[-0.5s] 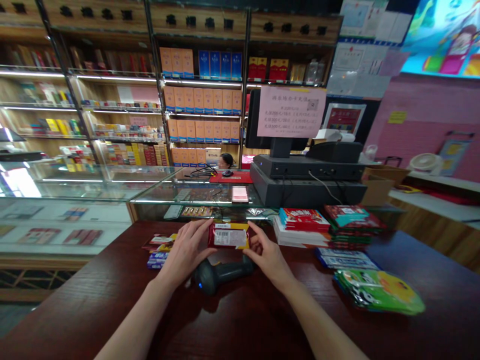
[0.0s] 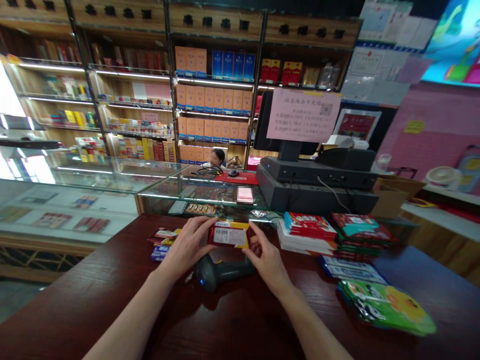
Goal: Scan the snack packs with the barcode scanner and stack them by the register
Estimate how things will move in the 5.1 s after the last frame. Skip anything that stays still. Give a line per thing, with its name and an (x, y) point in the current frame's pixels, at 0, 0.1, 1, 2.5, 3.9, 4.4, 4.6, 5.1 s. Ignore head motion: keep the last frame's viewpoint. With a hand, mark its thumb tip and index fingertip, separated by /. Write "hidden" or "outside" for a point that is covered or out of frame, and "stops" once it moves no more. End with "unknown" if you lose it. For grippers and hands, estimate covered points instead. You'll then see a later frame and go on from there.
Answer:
red and yellow chocolate pack: (229, 235) (229, 236) (212, 222) (208, 223) (211, 222) (222, 226) (229, 230) (233, 232)
black handheld barcode scanner: (221, 272) (221, 272) (220, 272) (232, 257) (223, 279) stops
left hand: (213, 245)/(218, 218) (213, 244)/(217, 219) (197, 232)/(201, 211) (193, 232)/(198, 212) (196, 231)/(199, 210) (207, 233)/(210, 213) (211, 235)/(217, 215) (211, 235)/(220, 216)
right hand: (247, 250)/(249, 223) (246, 249)/(249, 222) (238, 274)/(233, 242) (238, 269)/(233, 249) (231, 295)/(223, 266) (253, 240)/(251, 230) (255, 236)/(252, 227) (257, 233)/(249, 233)

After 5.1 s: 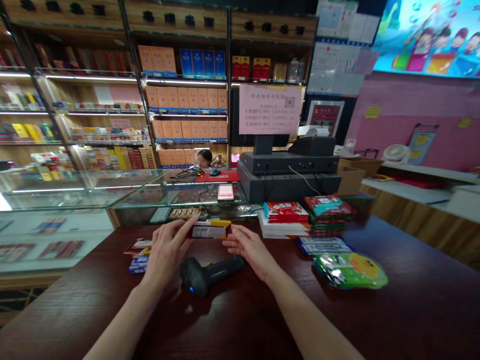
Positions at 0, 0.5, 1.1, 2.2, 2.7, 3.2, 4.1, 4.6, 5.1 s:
red and yellow chocolate pack: (209, 230) (212, 227) (219, 225) (212, 230) (216, 231) (224, 228) (285, 246) stops
left hand: (188, 236)/(195, 216) (194, 239)/(198, 215) (197, 239)/(198, 224) (192, 241)/(190, 215) (196, 245)/(194, 220) unknown
right hand: (232, 228)/(227, 228) (233, 226)/(228, 227) (239, 224)/(238, 223) (233, 244)/(234, 216) (235, 245)/(234, 216) (243, 240)/(239, 209) (306, 260)/(288, 225) (305, 261)/(294, 247) (304, 254)/(295, 248)

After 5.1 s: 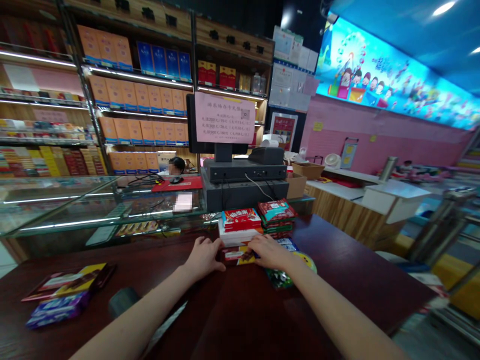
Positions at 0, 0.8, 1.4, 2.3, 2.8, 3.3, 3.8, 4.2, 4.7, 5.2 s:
red and yellow chocolate pack: (78, 281) (78, 281) (78, 281) (78, 281) (78, 281) (68, 286) (86, 276) (122, 254) (157, 246) (168, 245)
left hand: (225, 268)/(222, 249) (216, 260)/(215, 244) (171, 257)/(174, 245) (87, 273)/(88, 258) (62, 278)/(62, 268) (47, 279)/(55, 272) (52, 273)/(67, 266) (88, 268)/(100, 254) (127, 262)/(137, 246) (138, 256)/(148, 242)
right hand: (256, 260)/(249, 255) (251, 260)/(244, 256) (218, 257)/(208, 253) (143, 268)/(133, 255) (105, 282)/(99, 265) (85, 293)/(85, 270) (102, 287)/(106, 262) (139, 265)/(141, 238) (179, 255)/(177, 226) (190, 254)/(189, 228)

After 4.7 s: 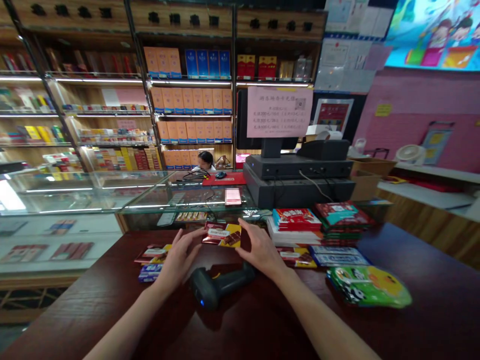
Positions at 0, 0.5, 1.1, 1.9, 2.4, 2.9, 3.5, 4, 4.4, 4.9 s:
red and yellow chocolate pack: (222, 235) (231, 236) (226, 239) (221, 241) (221, 238) (218, 242) (211, 236) (201, 231) stops
black handheld barcode scanner: (217, 286) (217, 286) (217, 286) (217, 286) (217, 286) (217, 286) (217, 286) (220, 288) (218, 286) (220, 266)
left hand: (199, 245)/(205, 233) (207, 241)/(213, 230) (204, 246)/(208, 239) (201, 238)/(202, 231) (207, 253)/(203, 223) (206, 253)/(207, 227) (199, 247)/(199, 224) (189, 242)/(189, 222) stops
right hand: (240, 246)/(238, 219) (250, 247)/(250, 223) (243, 251)/(242, 230) (240, 244)/(238, 239) (239, 244)/(237, 239) (238, 247)/(235, 240) (235, 258)/(235, 230) (237, 304)/(223, 262) (229, 300)/(216, 269) (231, 274)/(221, 246)

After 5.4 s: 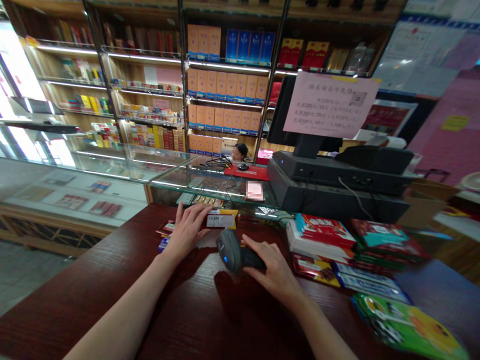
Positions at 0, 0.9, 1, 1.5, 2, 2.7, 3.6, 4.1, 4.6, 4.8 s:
red and yellow chocolate pack: (220, 219) (219, 219) (219, 218) (221, 220) (229, 222) (239, 235) (242, 231) (239, 229) (241, 235) (240, 235)
black handheld barcode scanner: (239, 255) (229, 270) (228, 272) (221, 276) (227, 277) stops
left hand: (206, 227)/(212, 207) (206, 226)/(211, 207) (206, 226)/(211, 207) (208, 226)/(212, 207) (213, 227)/(219, 207) (218, 232)/(230, 218) (217, 230)/(229, 216) (218, 225)/(221, 216) (220, 238)/(225, 215) (219, 239)/(227, 216)
right hand: (248, 267)/(242, 235) (238, 282)/(230, 250) (235, 286)/(227, 252) (227, 292)/(221, 256) (260, 239)/(256, 229) (261, 230)/(254, 241) (260, 231)/(260, 232) (255, 240)/(260, 229) (257, 253)/(261, 227) (257, 254)/(261, 226)

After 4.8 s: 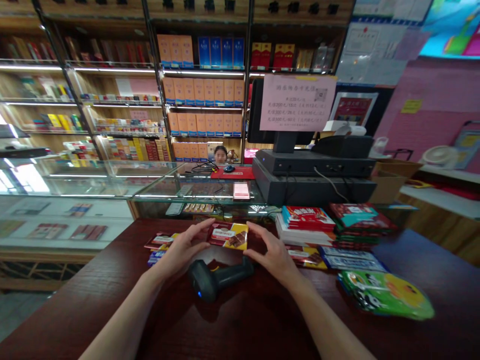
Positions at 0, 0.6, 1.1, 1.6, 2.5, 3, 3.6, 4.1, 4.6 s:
red and yellow chocolate pack: (228, 236) (232, 237) (254, 247) (300, 257) (324, 256) (323, 256) (322, 256) (322, 259) (310, 256)
left hand: (208, 244)/(213, 219) (210, 243)/(213, 221) (226, 249)/(229, 224) (265, 259)/(267, 236) (290, 263)/(286, 248) (292, 262)/(290, 240) (292, 261)/(288, 240) (290, 262)/(285, 238) (261, 244)/(261, 233)
right hand: (246, 252)/(246, 225) (249, 250)/(248, 223) (267, 257)/(261, 227) (304, 267)/(293, 237) (328, 270)/(316, 249) (328, 267)/(314, 246) (327, 267)/(312, 245) (330, 267)/(313, 247) (305, 259)/(292, 249)

